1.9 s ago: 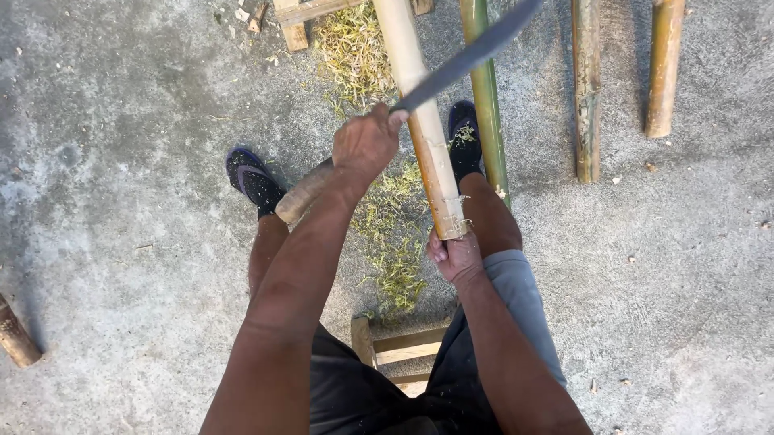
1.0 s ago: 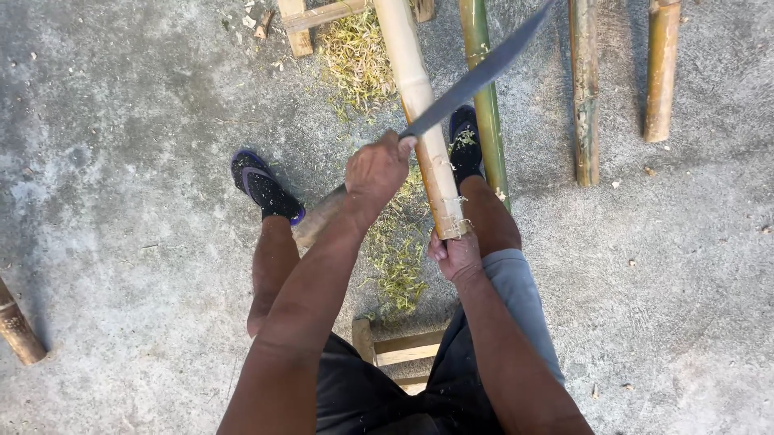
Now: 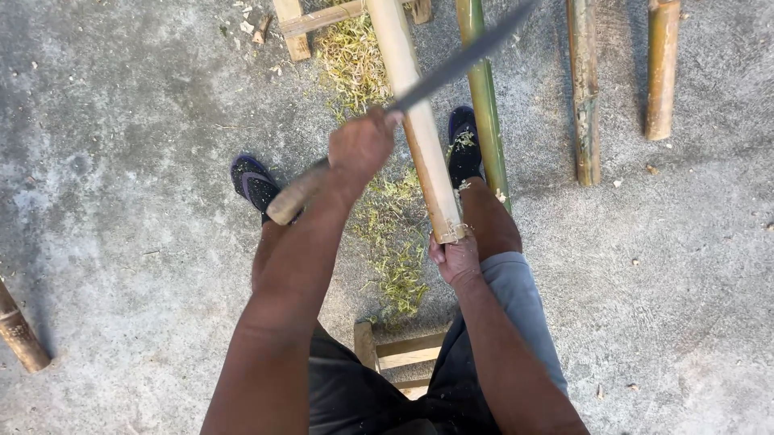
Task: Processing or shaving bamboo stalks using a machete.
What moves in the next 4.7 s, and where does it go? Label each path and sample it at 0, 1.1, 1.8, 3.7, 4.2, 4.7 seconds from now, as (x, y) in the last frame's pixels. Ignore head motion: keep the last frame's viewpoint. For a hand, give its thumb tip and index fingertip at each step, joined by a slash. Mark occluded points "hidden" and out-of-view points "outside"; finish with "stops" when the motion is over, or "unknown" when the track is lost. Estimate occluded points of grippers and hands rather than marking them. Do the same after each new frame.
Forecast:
machete with wooden handle: (406, 103) (283, 303) (349, 274) hidden hidden (522, 243)
pale shaved bamboo pole: (418, 121) (412, 114) (427, 123) hidden hidden (383, 83)
small wooden sawhorse: (346, 14) (346, 14) (346, 14) outside outside (372, 120)
left hand: (398, 113)/(379, 125) (299, 304)/(306, 311) (360, 268)/(364, 271) outside outside (343, 140)/(358, 131)
right hand: (441, 221)/(438, 227) (447, 229)/(440, 216) (395, 364)/(398, 304) unknown

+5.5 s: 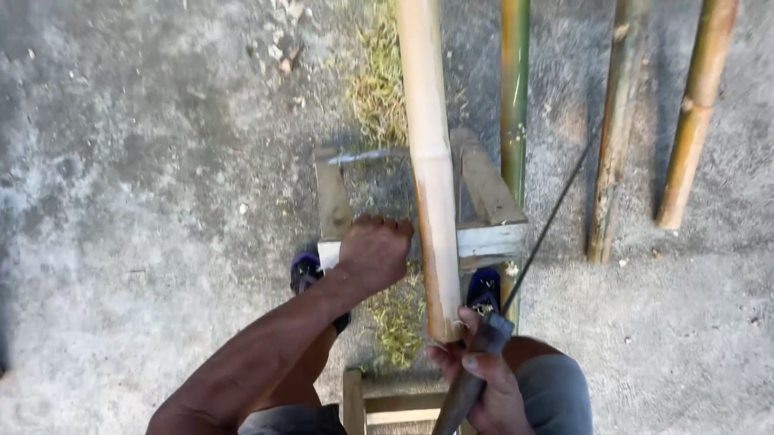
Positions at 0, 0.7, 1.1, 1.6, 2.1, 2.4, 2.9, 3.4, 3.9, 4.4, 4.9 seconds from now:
machete with wooden handle: (514, 290) (525, 282) (514, 286) (530, 317) (486, 314) (418, 323) (376, 256) (418, 213) (400, 210) (420, 217) (482, 170)
pale shaved bamboo pole: (433, 172) (435, 171) (421, 183) (437, 203) (459, 261) (459, 261) (437, 181) (455, 192) (437, 190) (478, 186) (496, 189)
small wooden sawhorse: (417, 224) (425, 220) (429, 247) stops
left hand: (387, 266)/(394, 250) (392, 254)/(400, 243) (415, 260)/(406, 243) (470, 292)/(412, 259) (485, 338)/(466, 310) (430, 350)/(441, 350) (370, 299)/(382, 319) (409, 239)/(395, 249) (392, 246)/(387, 263) (407, 239)/(396, 250) (478, 183)/(444, 191)
right hand: (474, 366)/(462, 322) (477, 359)/(464, 317) (478, 332)/(467, 308) (486, 386)/(487, 352) (455, 417)/(467, 395) (425, 428)/(435, 394) (447, 307)/(457, 269) (463, 297)/(454, 284) (439, 310)/(434, 297) (491, 286)/(487, 280) (504, 286)/(494, 287)

